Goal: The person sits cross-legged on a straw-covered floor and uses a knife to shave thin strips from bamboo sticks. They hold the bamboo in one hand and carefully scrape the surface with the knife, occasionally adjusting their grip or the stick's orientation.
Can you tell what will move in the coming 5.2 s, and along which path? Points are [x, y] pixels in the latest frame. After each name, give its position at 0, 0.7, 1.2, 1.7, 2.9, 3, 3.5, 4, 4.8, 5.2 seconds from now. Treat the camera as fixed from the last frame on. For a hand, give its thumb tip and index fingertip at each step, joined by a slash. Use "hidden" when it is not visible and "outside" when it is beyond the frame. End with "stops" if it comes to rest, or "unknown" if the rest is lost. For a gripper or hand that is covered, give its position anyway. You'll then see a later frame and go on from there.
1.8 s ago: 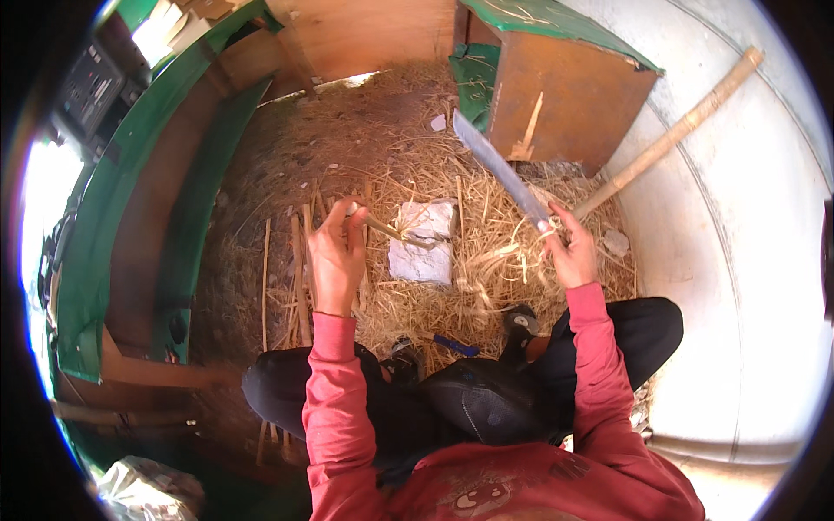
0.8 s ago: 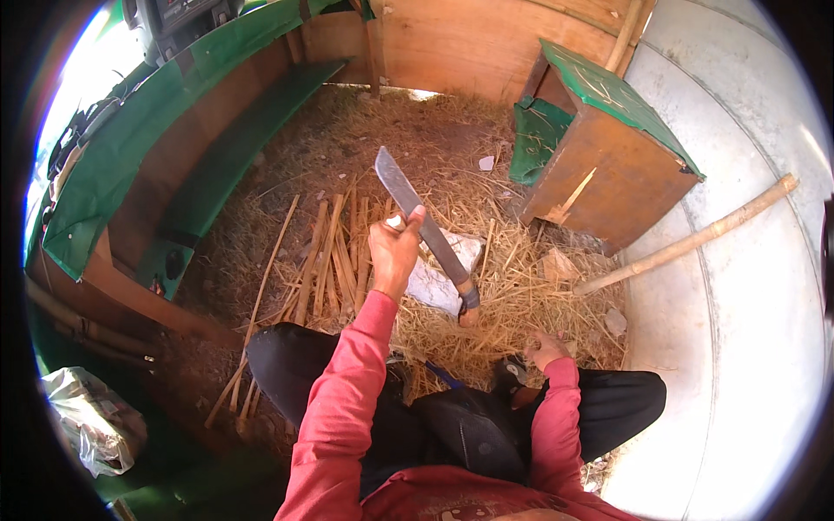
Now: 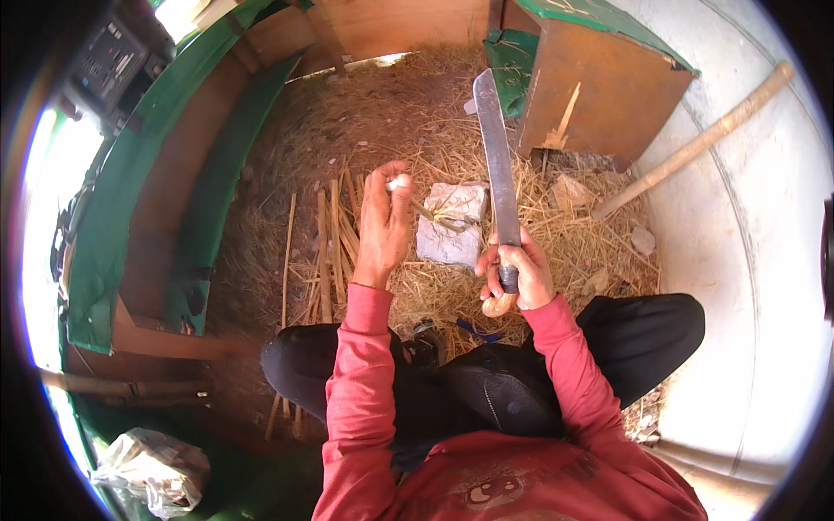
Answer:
machete with wooden handle: [500, 185] [449, 153] [469, 198] [434, 211] [459, 173] [457, 155] [444, 166] [457, 222] [479, 173] [481, 236]
thin bamboo stick: [427, 215] [429, 207] [428, 207] [432, 207] [424, 202] [416, 200] [419, 195] [422, 185] [416, 209] [423, 208]
left hand: [408, 179]/[407, 172] [408, 181]/[391, 173] [407, 176]/[394, 172] [405, 173]/[389, 171] [394, 166]/[380, 164] [401, 164]/[387, 161] [403, 159]/[383, 158] [410, 136]/[393, 137] [416, 128]/[400, 127] [419, 130]/[404, 131]
right hand: [501, 244]/[489, 242] [473, 244]/[475, 239] [485, 253]/[483, 255] [458, 259]/[462, 262] [471, 224]/[464, 235] [468, 232]/[466, 231] [460, 232]/[457, 243] [471, 247]/[478, 256] [476, 222]/[476, 231] [484, 254]/[490, 270]

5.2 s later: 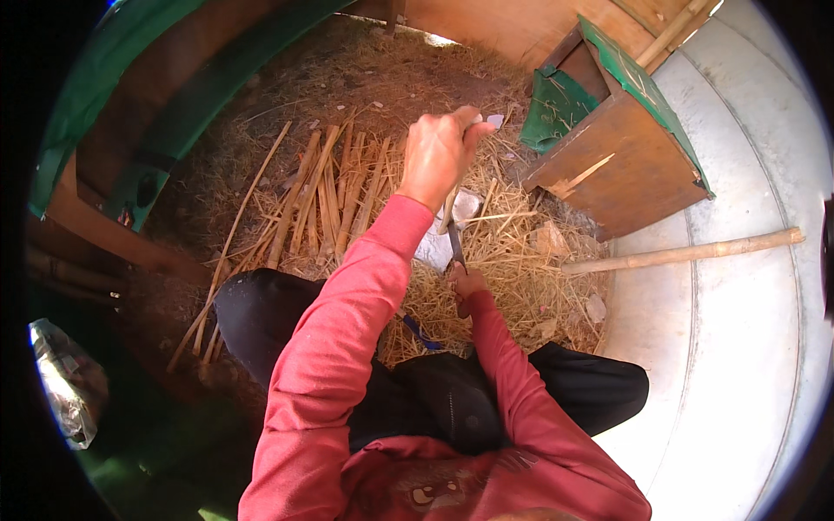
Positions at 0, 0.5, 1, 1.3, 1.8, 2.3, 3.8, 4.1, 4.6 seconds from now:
machete with wooden handle: [455, 245] [459, 250] [449, 247] [458, 245] [453, 249] [456, 256] [425, 183] [425, 185] [449, 252]
thin bamboo stick: [451, 202] [443, 212] [436, 202] [432, 197] [424, 174] [420, 172] [458, 194] [461, 199] [462, 202]
left hand: [488, 127]/[470, 119] [482, 120]/[463, 112] [480, 118]/[461, 114] [454, 107]/[437, 101] [436, 106]/[417, 102] [415, 99]/[395, 97] [440, 143]/[442, 138] [440, 144]/[442, 124] [451, 148]/[451, 133]
right hand: [452, 264]/[449, 280] [454, 261]/[460, 275] [454, 266]/[450, 285] [457, 263]/[460, 271] [454, 267]/[446, 286] [453, 273]/[451, 290] [438, 251]/[436, 263] [434, 252]/[433, 266] [451, 270]/[449, 282]

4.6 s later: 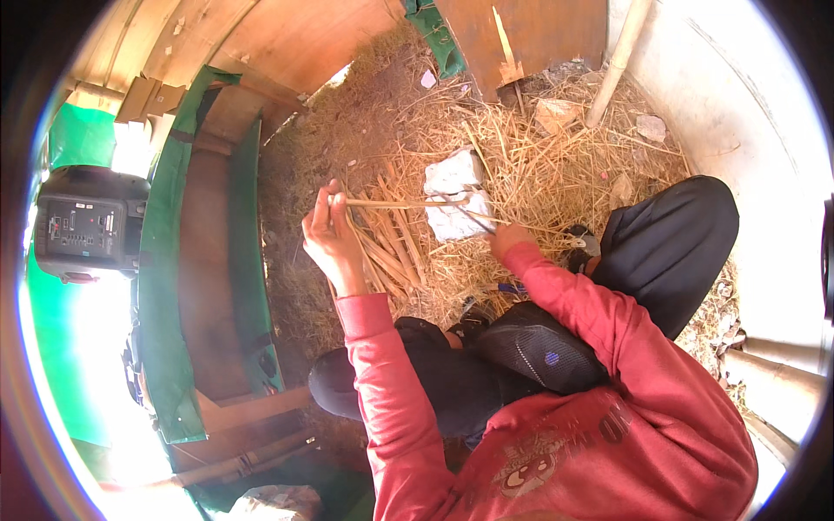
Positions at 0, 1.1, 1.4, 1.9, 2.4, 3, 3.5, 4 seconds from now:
machete with wooden handle: [472, 216] [428, 193] [406, 207] [459, 207] [387, 196] [461, 212] [497, 263] [497, 263]
left hand: [342, 192]/[336, 182] [342, 187]/[344, 212] [346, 184]/[342, 221] [343, 182]/[348, 214] [337, 188]/[345, 215] [341, 185]/[345, 213] [353, 200]/[341, 195] [364, 215]/[357, 210]
right hand: [480, 230]/[492, 238] [455, 230]/[461, 237] [446, 243]/[454, 247] [479, 226]/[488, 234] [437, 241]/[451, 247] [479, 236]/[489, 241] [519, 257]/[526, 254] [513, 297]/[517, 287]

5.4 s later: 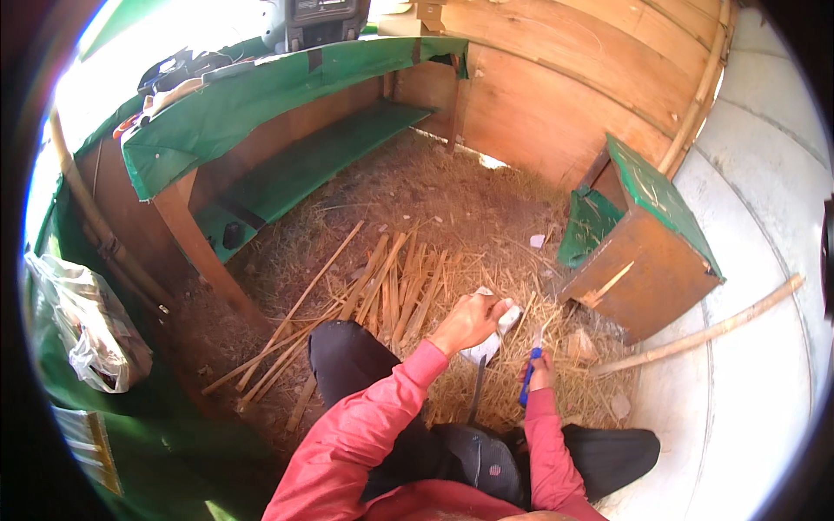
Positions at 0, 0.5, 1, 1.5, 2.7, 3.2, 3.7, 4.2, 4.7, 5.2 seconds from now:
thin bamboo stick: hidden [497, 340] [475, 326] [480, 328] [486, 339] [498, 339] stops
small blue-handled knife: [532, 365] [518, 386] [543, 395] [521, 369] [483, 356] [477, 356] [476, 361] [472, 354] [482, 351] [481, 354]
left hand: [505, 303]/[497, 308] [471, 337]/[473, 338] [451, 319]/[459, 323] [465, 340]/[449, 341] [457, 347]/[448, 346] [464, 343]/[457, 345] [463, 349]/[460, 345] [462, 344]/[456, 343] [463, 338]/[455, 340] [468, 339]/[461, 342]
right hand: [530, 354]/[529, 353] [509, 380]/[508, 388] [541, 388]/[544, 384] [512, 381]/[509, 377] [469, 376]/[474, 370] [477, 370]/[481, 363] [463, 374]/[472, 368] [463, 368]/[469, 363] [475, 368]/[478, 362] [474, 358]/[475, 356]

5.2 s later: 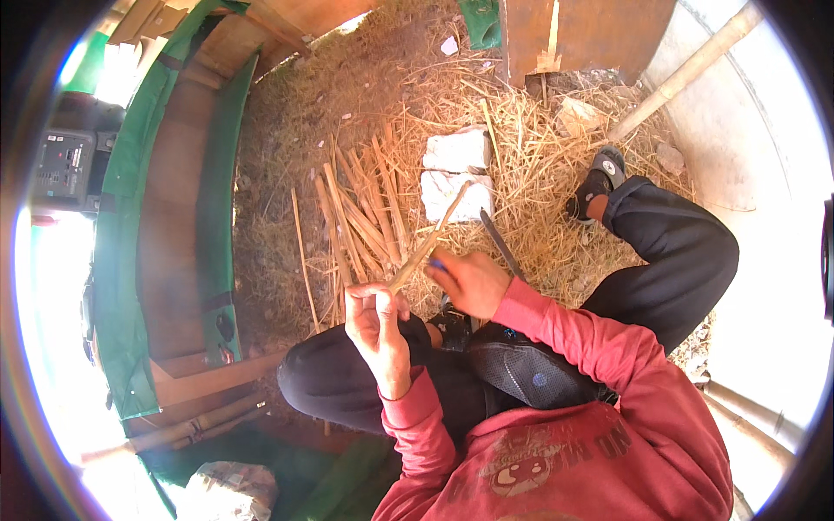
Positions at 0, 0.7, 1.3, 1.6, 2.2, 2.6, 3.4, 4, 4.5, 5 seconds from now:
small blue-handled knife: [434, 263] [448, 251] [442, 260] [433, 272] [455, 246] [443, 258] [452, 248] [424, 278] [447, 251] [447, 245]
right hand: [439, 263]/[443, 254] [444, 268]/[452, 260] [438, 279]/[443, 267] [429, 287]/[435, 272] [455, 251]/[466, 244] [440, 269]/[449, 258] [448, 254]/[461, 247] [427, 289]/[432, 275] [445, 267]/[451, 258] [442, 265]/[448, 254]

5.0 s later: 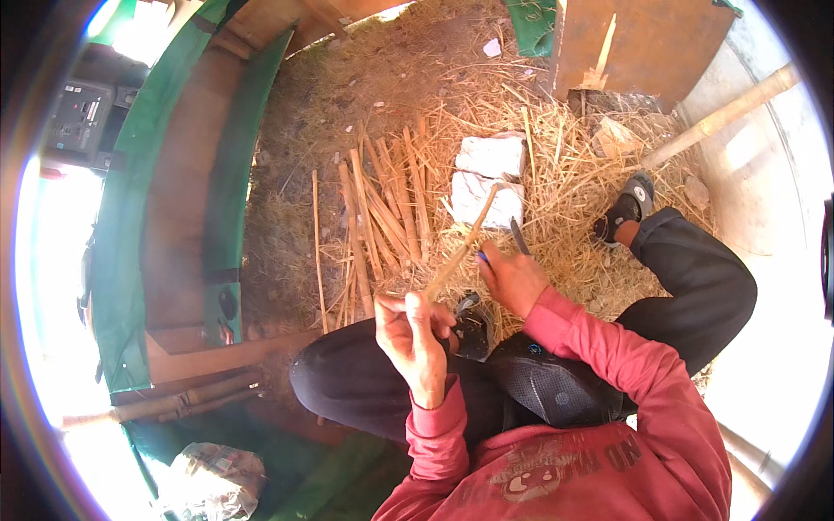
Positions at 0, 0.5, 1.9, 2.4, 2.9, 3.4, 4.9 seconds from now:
thin bamboo stick: [460, 251] [454, 253] [460, 253] [457, 249] [458, 253] [466, 254] [465, 271]
small blue-handled knife: [481, 255] [462, 280] [467, 298] [458, 296] [494, 268] [491, 273] [479, 288]
left hand: [410, 295]/[412, 311] [410, 297]/[408, 311] [438, 304]/[432, 305] [434, 310]/[430, 312] [444, 303]/[435, 306] [445, 302]/[435, 301] [424, 310]/[420, 307]
right hand: [474, 275]/[480, 265] [469, 282]/[475, 269] [475, 306]/[478, 293] [463, 309]/[470, 296] [492, 274]/[499, 265] [489, 277]/[497, 269] [478, 303]/[489, 287]

